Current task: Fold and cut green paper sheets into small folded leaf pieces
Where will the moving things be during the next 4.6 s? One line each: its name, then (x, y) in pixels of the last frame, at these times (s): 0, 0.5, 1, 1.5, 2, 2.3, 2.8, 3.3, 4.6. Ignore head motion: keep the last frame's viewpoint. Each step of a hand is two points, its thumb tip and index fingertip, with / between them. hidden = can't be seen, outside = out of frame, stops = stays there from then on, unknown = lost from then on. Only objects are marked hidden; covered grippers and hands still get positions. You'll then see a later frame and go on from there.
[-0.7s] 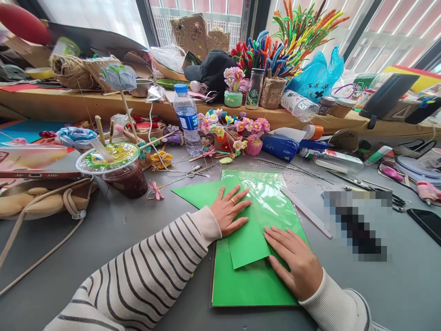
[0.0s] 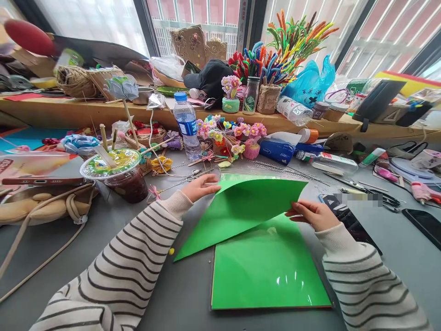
folded green paper sheet: (238, 208) (241, 208) (240, 210) (244, 203) (241, 208) (240, 216) (237, 221) stops
left hand: (221, 187)/(218, 176) (222, 191)/(224, 187) (223, 192)/(225, 191) (210, 176)/(210, 177) (226, 187)/(227, 187) (224, 195)/(226, 193) (222, 195)/(226, 191) (224, 197)/(228, 194) (222, 191)/(222, 192)
right hand: (292, 204)/(288, 208) (291, 200)/(291, 207) (286, 201)/(285, 200) (289, 199)/(289, 197) (285, 201)/(285, 199) (286, 201)/(285, 198) (288, 200)/(287, 199) stops

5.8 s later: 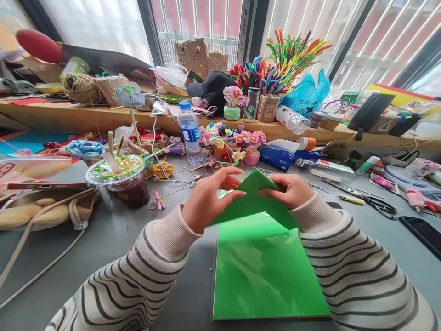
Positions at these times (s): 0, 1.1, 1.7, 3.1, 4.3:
folded green paper sheet: (254, 198) (260, 192) (255, 198) (251, 227) (254, 218)
left hand: (246, 196)/(244, 176) (258, 198)/(259, 194) (231, 189)/(240, 182) (254, 206)/(260, 201) (250, 199)/(257, 194)
right hand: (258, 196)/(257, 196) (280, 193)/(272, 189) (284, 188)/(281, 182) (271, 207)/(261, 199) (269, 196)/(262, 191)

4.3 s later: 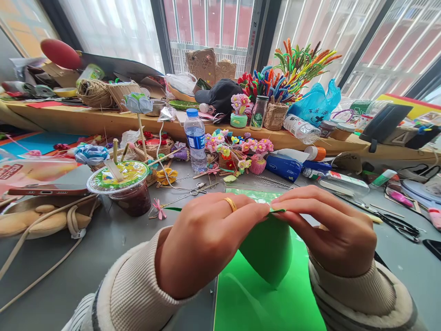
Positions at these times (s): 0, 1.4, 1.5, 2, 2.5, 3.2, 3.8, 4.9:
folded green paper sheet: (265, 244) (276, 245) (276, 244) (280, 245) (276, 246) (276, 240) (269, 226) (243, 196)
left hand: (262, 221)/(269, 214) (273, 229)/(282, 220) (268, 229)/(284, 221) (275, 227)/(287, 220) (271, 223)/(279, 220) (270, 221)/(279, 214) (255, 206)/(267, 204) (222, 173)/(230, 170)
right hand: (281, 216)/(275, 211) (284, 219)/(277, 216) (284, 218)/(277, 215) (286, 218)/(281, 218) (282, 221)/(278, 222) (281, 217)/(277, 220) (276, 214)/(276, 215) (271, 208)/(280, 212)

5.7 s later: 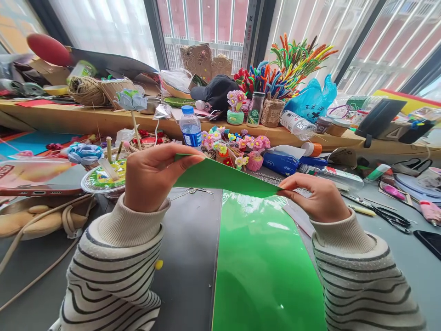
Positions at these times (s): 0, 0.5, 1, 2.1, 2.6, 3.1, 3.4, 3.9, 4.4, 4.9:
folded green paper sheet: (227, 178) (233, 183) (225, 176) (255, 239) (258, 244) (250, 229) (248, 227) (252, 240) (290, 198) (286, 212)
left hand: (199, 160)/(202, 155) (214, 184)/(227, 179) unknown
right hand: (281, 193)/(280, 193) (289, 184)/(286, 185) (294, 184)/(294, 198) (273, 213)/(266, 221) (282, 186)/(279, 187) (276, 255)/(269, 209) (278, 255)/(270, 223) (280, 254)/(266, 230) (329, 199)/(318, 198) (327, 198)/(321, 198)

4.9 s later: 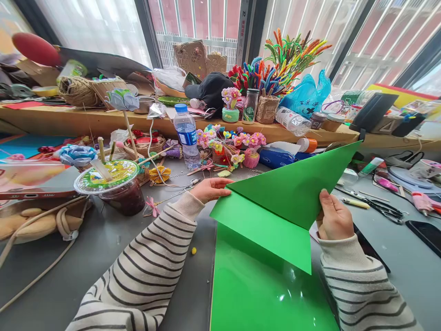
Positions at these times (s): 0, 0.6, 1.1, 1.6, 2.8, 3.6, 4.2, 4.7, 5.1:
folded green paper sheet: (281, 207) (277, 205) (287, 203) (289, 202) (287, 210) (282, 217) (255, 238) (264, 262) (263, 243)
left hand: (232, 194)/(235, 183) (234, 186)/(234, 185) (233, 182)/(235, 188) (236, 187)/(236, 195) (237, 196)/(236, 195) (241, 209)/(238, 209) (238, 233)/(239, 219) (241, 280)/(246, 244) (258, 283)/(256, 232)
right hand: (321, 192)/(315, 192) (304, 204)/(302, 190) (297, 212)/(299, 206) (299, 212)/(299, 208) (296, 215)/(296, 206) (293, 219)/(289, 215) (293, 221)/(287, 212) (274, 216)/(267, 213) (278, 231)/(270, 230)

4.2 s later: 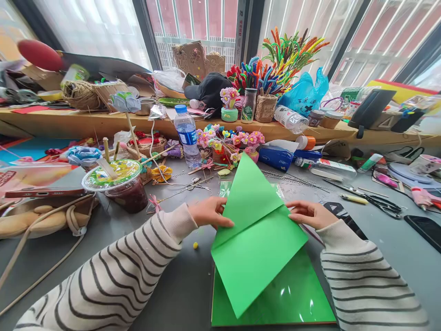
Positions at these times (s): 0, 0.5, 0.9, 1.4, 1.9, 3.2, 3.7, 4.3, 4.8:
folded green paper sheet: (254, 232) (263, 255) (262, 236) (260, 232) (264, 234) (264, 234) (254, 234) (256, 240) (256, 240)
small clear ruler with red edge: hidden hidden hidden (301, 219) (298, 215) (249, 232) (240, 236) (247, 230) (248, 231)
left hand: (237, 228)/(238, 215) (241, 271)/(246, 239) (257, 275)/(255, 228) (257, 259)/(253, 225) (262, 262)/(259, 223) (250, 212)/(243, 214) (253, 240)/(246, 208) (248, 225)/(247, 205) (255, 238)/(248, 205)
right hand: (292, 216)/(286, 208) (273, 213)/(267, 209) (277, 226)/(269, 226) (284, 298)/(265, 276) (302, 227)/(297, 215) (275, 211)/(279, 205) (271, 220)/(276, 203) (271, 227)/(274, 208) (272, 228)/(275, 209)

